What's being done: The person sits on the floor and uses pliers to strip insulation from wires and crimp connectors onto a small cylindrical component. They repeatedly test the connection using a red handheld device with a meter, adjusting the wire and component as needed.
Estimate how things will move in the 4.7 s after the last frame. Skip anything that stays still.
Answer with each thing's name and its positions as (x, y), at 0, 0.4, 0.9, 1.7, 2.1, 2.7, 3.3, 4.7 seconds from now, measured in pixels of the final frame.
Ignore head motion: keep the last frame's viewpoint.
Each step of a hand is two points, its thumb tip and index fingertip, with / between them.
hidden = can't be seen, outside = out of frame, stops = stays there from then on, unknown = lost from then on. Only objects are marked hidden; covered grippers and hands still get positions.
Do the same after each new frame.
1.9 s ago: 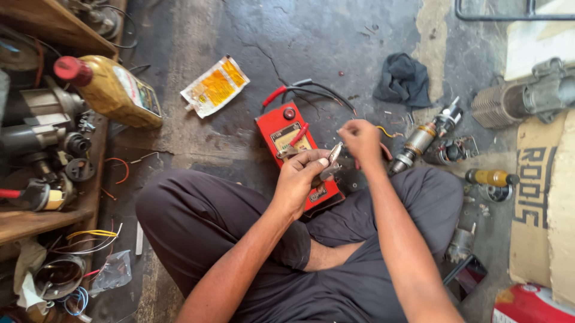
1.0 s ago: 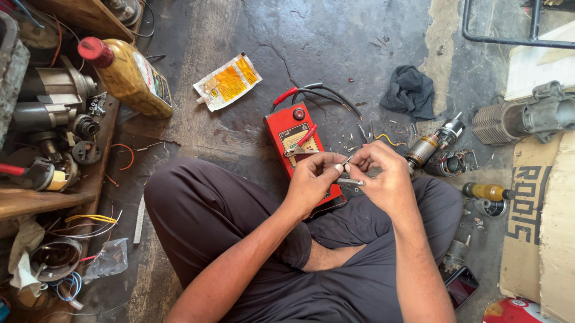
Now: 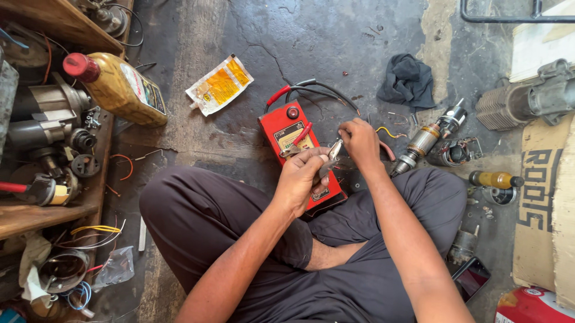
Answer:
bare metal alligator clamp: (331, 159) (332, 158) (341, 173) (346, 177) (346, 177) (349, 180) (348, 182) (348, 188)
left hand: (323, 157)/(330, 153) (325, 156)/(332, 153) (338, 167)/(345, 162) (341, 172)/(347, 165) (342, 171)/(349, 166) (344, 177)/(350, 169) (344, 179)/(349, 171) (346, 182)/(350, 176)
right hand: (340, 131)/(341, 129) (350, 125)/(351, 124) (347, 164)/(350, 158) (351, 168)/(360, 160) (351, 172)/(356, 165) (351, 174)/(357, 167) (346, 178)/(356, 173) (353, 184)/(357, 172)

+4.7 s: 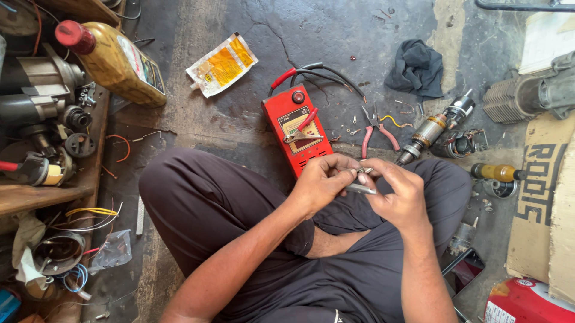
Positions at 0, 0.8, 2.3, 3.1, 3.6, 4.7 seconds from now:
right hand: (362, 176)/(368, 164) (362, 183)/(374, 171) (362, 185)/(374, 176) stops

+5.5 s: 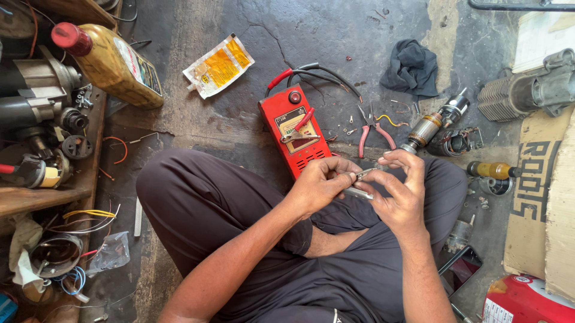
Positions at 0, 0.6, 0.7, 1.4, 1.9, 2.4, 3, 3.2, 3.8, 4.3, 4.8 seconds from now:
bare metal alligator clamp: (358, 181) (358, 181) (358, 180) (358, 180) (341, 155) (327, 145) (333, 147) (333, 147) (332, 149) (335, 152) (336, 156)
pink-handled pliers: (371, 126) (371, 126) (371, 126) (371, 126) (369, 128) (379, 149) (372, 147) (371, 147) (353, 166) (375, 155) (372, 155)
left hand: (352, 176)/(359, 172) (352, 175)/(359, 171) (353, 176)/(359, 172) (353, 175)/(359, 172) (335, 150)/(339, 141) (322, 140)/(328, 133) (325, 143)/(331, 136) (326, 144)/(331, 136) (326, 145)/(330, 136) (328, 148)/(335, 141) (330, 150)/(336, 148)
right hand: (356, 184)/(367, 175) (357, 183)/(365, 174) (356, 183)/(366, 174) (362, 183)/(372, 178) (358, 146)/(370, 139) (398, 163)/(401, 162) (388, 156)/(392, 145) (385, 155)/(391, 144) (361, 185)/(367, 178) (393, 165)/(391, 147) (389, 159)/(390, 142)

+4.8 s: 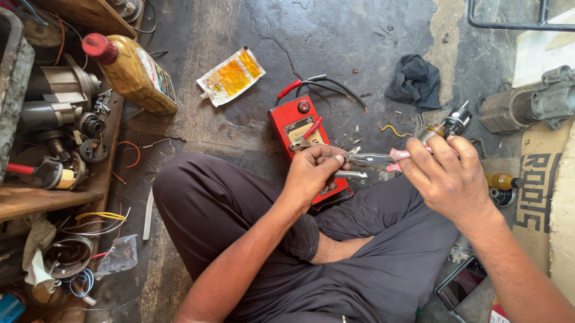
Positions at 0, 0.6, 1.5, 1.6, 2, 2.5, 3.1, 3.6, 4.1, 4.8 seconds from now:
pink-handled pliers: (382, 161) (364, 173) (380, 166) (381, 168) (359, 182) (381, 173) (379, 177) (377, 176) (385, 174) (382, 175)
left hand: (340, 157)/(346, 156) (335, 151)/(338, 143) (340, 159)/(345, 155) (340, 159)/(345, 155) (339, 157)/(341, 150) (339, 157)/(345, 153) stops
right hand: (398, 166)/(400, 149) (378, 203)/(365, 184) (404, 173)/(397, 160) (395, 179)/(397, 168) (366, 207)/(366, 201) (394, 189)/(393, 175) (383, 188)/(390, 184) (386, 193)/(385, 178) (400, 187)/(399, 172) (390, 188)/(394, 175)

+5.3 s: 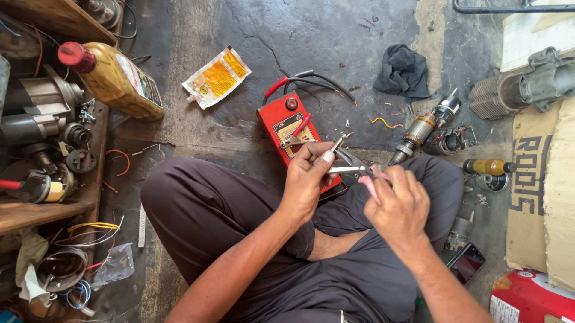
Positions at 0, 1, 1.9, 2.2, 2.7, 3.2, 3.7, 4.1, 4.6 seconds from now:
bare metal alligator clamp: (334, 159) (320, 147) (333, 149) (330, 147) (292, 121) (285, 105) (283, 119) stops
red-handled alligator clamp: (297, 133) (297, 133) (297, 133) (297, 133) (297, 133) (297, 133) (317, 134) (342, 140) (357, 150)
pink-handled pliers: (364, 171) (382, 116) (384, 122) stops
left hand: (330, 155)/(333, 148) (312, 137)/(328, 140) (329, 144)/(341, 140) (336, 153)/(330, 143) (295, 126)/(296, 106) (294, 130)/(291, 106) (311, 143)/(311, 133) (346, 158)/(343, 141) (359, 169)/(360, 151)
right hand: (366, 179)/(374, 179) (367, 137)/(374, 126) (376, 136)/(376, 133) (375, 160)/(372, 152) (385, 159)/(383, 153) (377, 162)/(376, 156) (375, 164)/(373, 157) (376, 173)/(375, 165) (375, 170)/(377, 162)

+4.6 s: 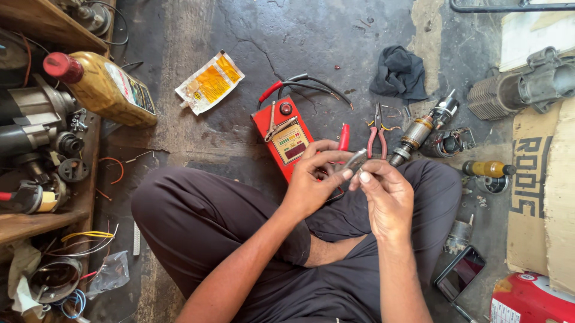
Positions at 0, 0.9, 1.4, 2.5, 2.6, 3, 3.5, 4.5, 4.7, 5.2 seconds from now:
red-handled alligator clamp: (348, 155) (345, 157) (341, 158) (328, 152) (330, 158) (324, 164) (324, 168) (333, 166) (323, 156) (326, 157)
left hand: (348, 176)/(349, 157) (350, 174)/(350, 154) (344, 169)/(346, 150) (320, 146)/(333, 144) (321, 148)/(334, 145) (323, 150)/(333, 149) (330, 152)/(338, 152) (332, 155)/(340, 154) (320, 148)/(329, 147) (320, 150)/(328, 148)
right hand: (364, 177)/(366, 169) (363, 171)/(366, 156) (359, 171)/(359, 158) (338, 138)/(341, 135) (339, 136)/(340, 135) (337, 136)/(337, 135) (347, 152)/(353, 142) (369, 146)/(371, 130) (365, 140)/(365, 135) (338, 150)/(347, 148)

